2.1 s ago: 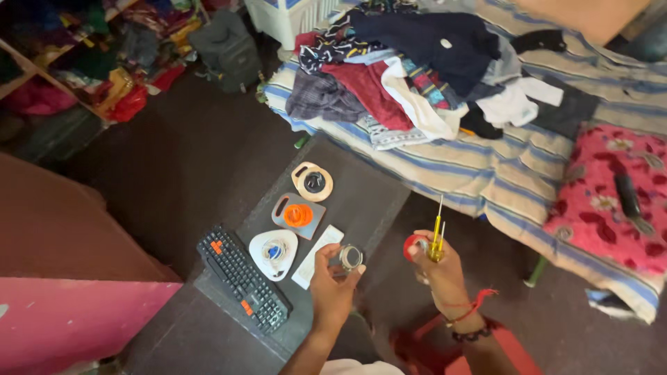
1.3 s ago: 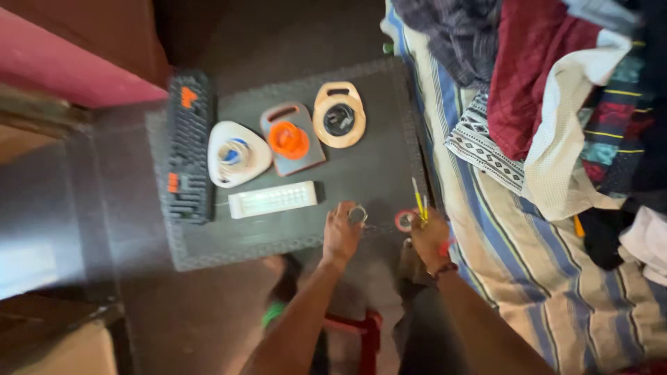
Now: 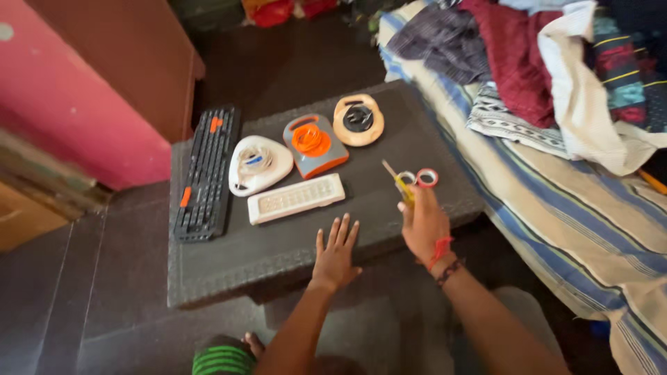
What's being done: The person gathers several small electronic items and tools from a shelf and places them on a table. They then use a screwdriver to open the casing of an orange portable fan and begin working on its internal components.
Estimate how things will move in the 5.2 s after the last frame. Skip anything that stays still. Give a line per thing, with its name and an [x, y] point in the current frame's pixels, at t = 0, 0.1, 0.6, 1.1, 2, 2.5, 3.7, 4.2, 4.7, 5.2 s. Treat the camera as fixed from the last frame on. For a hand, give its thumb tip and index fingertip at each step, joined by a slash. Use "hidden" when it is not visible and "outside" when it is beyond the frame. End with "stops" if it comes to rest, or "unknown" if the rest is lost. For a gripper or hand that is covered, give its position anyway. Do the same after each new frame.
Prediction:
black tape roll: [406, 179] [406, 179] [406, 179] [406, 179] [406, 179] [420, 179] [637, 218] outside stops
red tape roll: [427, 177] [427, 177] [427, 177] [427, 177] [427, 177] [433, 180] outside outside stops
pair of yellow screwdrivers: [402, 185] [407, 186] [397, 174] [384, 216] [389, 201] [434, 164] outside hidden hidden hidden
left hand: [360, 269]/[354, 218] [362, 271]/[355, 219] [365, 284]/[352, 230] [375, 295]/[358, 239] [367, 257]/[354, 245] [411, 206]/[406, 177] [590, 239]/[602, 206] [574, 218]/[583, 167] [274, 209]/[256, 171] [311, 193]/[293, 165]
right hand: [403, 199]/[410, 180] [403, 204]/[411, 187] [397, 185]/[402, 169] [389, 227]/[397, 215] [391, 220]/[398, 201] [417, 194]/[434, 176] outside [656, 266]/outside [454, 143]/[461, 115] [375, 113]/[392, 124]

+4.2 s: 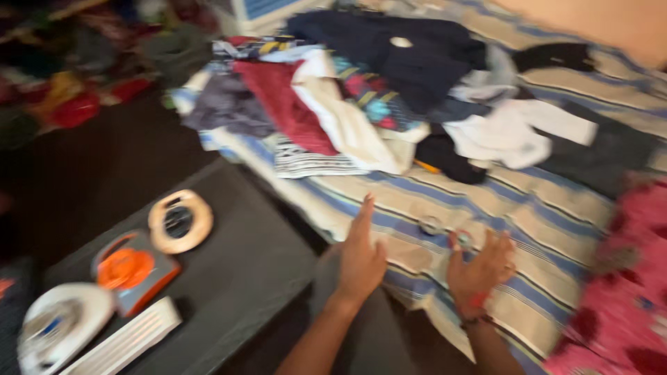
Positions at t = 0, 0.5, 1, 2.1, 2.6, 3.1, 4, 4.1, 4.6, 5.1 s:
beige extension reel with black cord: [179, 221] [179, 221] [179, 221] [330, 174] [405, 183] [368, 184] stops
grey and orange extension reel: [133, 272] [133, 272] [133, 272] [133, 272] [133, 272] [161, 253] [236, 226] [262, 219] [497, 260] [491, 275]
coiled orange cord: [125, 268] [125, 268] [125, 268] [125, 268] [125, 268] [154, 253] [229, 228] [257, 220] [496, 252] [491, 264]
left hand: [375, 246]/[364, 203] [121, 342]/[79, 317] [162, 304]/[131, 284] [325, 209]/[305, 183] [285, 228]/[266, 207] [169, 258]/[145, 254] [252, 243]/[227, 214] [273, 240]/[245, 200] [415, 271]/[417, 215] [250, 253]/[235, 216]
right hand: [457, 247]/[487, 227] [274, 208]/[272, 180] [217, 187]/[243, 187] [350, 176]/[353, 174] [407, 193]/[427, 201] [236, 251]/[234, 234] [250, 215]/[256, 209] [280, 207]/[285, 199] [505, 245]/[519, 237] [332, 208]/[349, 168]

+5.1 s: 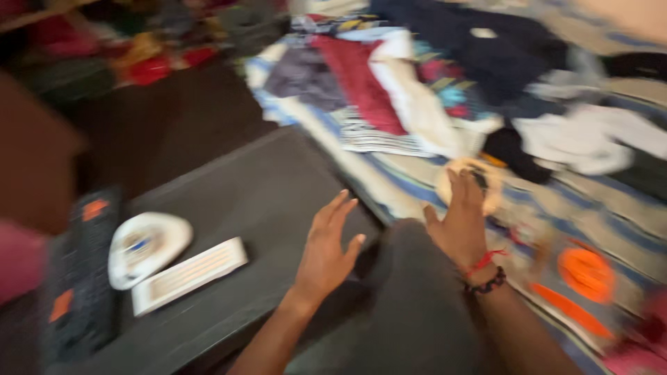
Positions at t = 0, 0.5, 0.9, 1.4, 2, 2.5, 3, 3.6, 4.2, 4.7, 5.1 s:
white and blue extension reel with white cord: [148, 248] [148, 248] [153, 243] [165, 243] [311, 209] [485, 225] [541, 215] [526, 222] stops
white rectangular LED lamp: [190, 276] [190, 276] [190, 276] [190, 276] [190, 276] [190, 276] [190, 276] [190, 276] [182, 294] [236, 273] [368, 194]
left hand: [358, 240]/[352, 202] [155, 291]/[124, 276] [190, 262]/[142, 256] [189, 259]/[156, 247] [228, 293]/[197, 254] [420, 262]/[414, 212] [483, 263]/[486, 222] [204, 312]/[172, 286] [175, 303]/[154, 299] [211, 297]/[199, 280] [262, 322]/[242, 287]
right hand: [428, 209]/[455, 172] [214, 241]/[223, 213] [195, 220]/[221, 198] [207, 225]/[209, 229] [347, 199]/[337, 197] [511, 230]/[503, 219] [545, 232]/[540, 234] [347, 215]/[356, 188] [219, 314]/[204, 260] [279, 291]/[277, 254] [386, 224]/[400, 192]

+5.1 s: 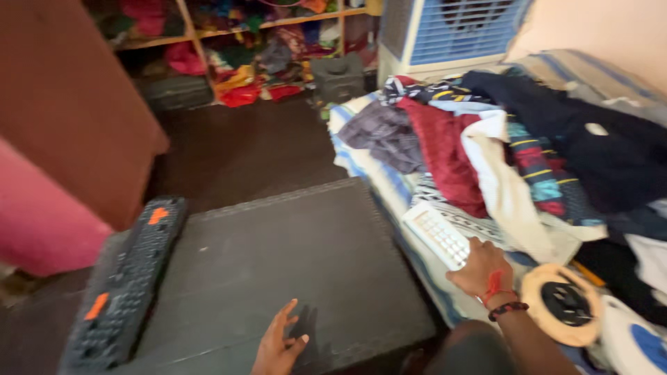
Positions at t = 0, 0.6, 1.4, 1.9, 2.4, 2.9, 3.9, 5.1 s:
white rectangular LED lamp: [442, 240] [457, 258] [439, 231] [472, 221] [471, 203] [469, 193] hidden hidden
black keyboard with orange keys: [130, 281] [130, 281] [130, 281] [130, 281] [130, 281] [130, 281] [130, 281] [167, 255]
black and white patterned cloth: [459, 214] [459, 214] outside outside stops
cream dotted shirt: [505, 187] [505, 187] [594, 166] stops
red checked shirt: [446, 154] [446, 154] [446, 154] [446, 154] [446, 154] [473, 120] hidden hidden
left hand: [306, 336]/[294, 296] [458, 254]/[429, 252] [463, 235]/[434, 223] [461, 226]/[437, 218] [468, 234]/[446, 210] [473, 235]/[446, 206] [165, 295]/[119, 290] [165, 295]/[144, 306]
right hand: [448, 274]/[468, 246] [471, 238]/[486, 197] [571, 185]/[601, 175] [459, 235]/[485, 213] [462, 188]/[473, 157] [483, 167]/[501, 158] [292, 294]/[301, 246] [211, 287]/[241, 290]

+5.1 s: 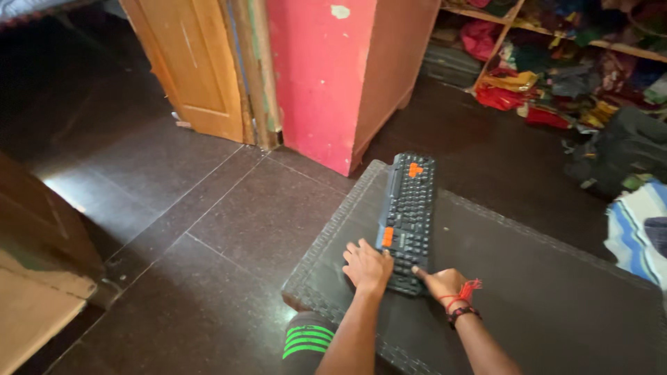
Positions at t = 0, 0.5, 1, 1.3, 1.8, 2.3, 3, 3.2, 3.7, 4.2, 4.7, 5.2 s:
grey and orange extension reel: hidden hidden hidden outside outside outside outside outside [599, 353] [580, 334] [599, 353] [494, 266]
coiled orange cord: hidden hidden hidden outside outside outside outside outside [581, 337] [564, 326] [585, 341] [610, 372]
black keyboard with orange keys: [410, 222] [448, 252] outside outside hidden hidden hidden hidden hidden hidden hidden hidden
left hand: [387, 251]/[365, 247] [445, 291]/[437, 301] outside outside outside outside outside outside [482, 374]/[470, 313] outside/[477, 316] [481, 374]/[473, 318] outside
right hand: [413, 269]/[434, 290] [489, 309]/[480, 304] outside outside unknown

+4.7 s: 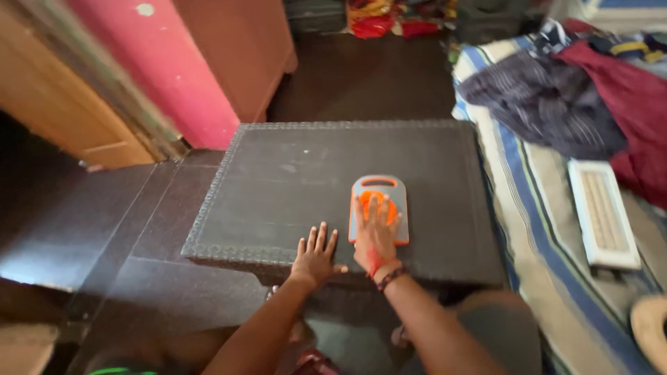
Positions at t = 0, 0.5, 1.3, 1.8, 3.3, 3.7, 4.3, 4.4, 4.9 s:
pair of yellow screwdrivers: outside outside outside [443, 195] [374, 189] [366, 189] [364, 184] stops
grey and orange extension reel: [378, 211] [260, 158] stops
coiled orange cord: [376, 208] [366, 218] [366, 218] [366, 218] [336, 205] [341, 208] [335, 202] [336, 201] [345, 200]
left hand: [346, 270]/[333, 230] [503, 302]/[520, 276] [433, 278]/[441, 250] [345, 248]/[334, 217] [344, 217]/[339, 188] [337, 209]/[338, 197] [324, 229]/[323, 226] [328, 230]/[328, 230] [345, 217]/[342, 210]
right hand: [358, 242]/[356, 193] [570, 361]/[642, 358] outside [444, 221]/[440, 219] [383, 212]/[384, 211] [378, 209]/[387, 197] [342, 228]/[339, 206] [345, 227]/[340, 207] [355, 206]/[355, 196]

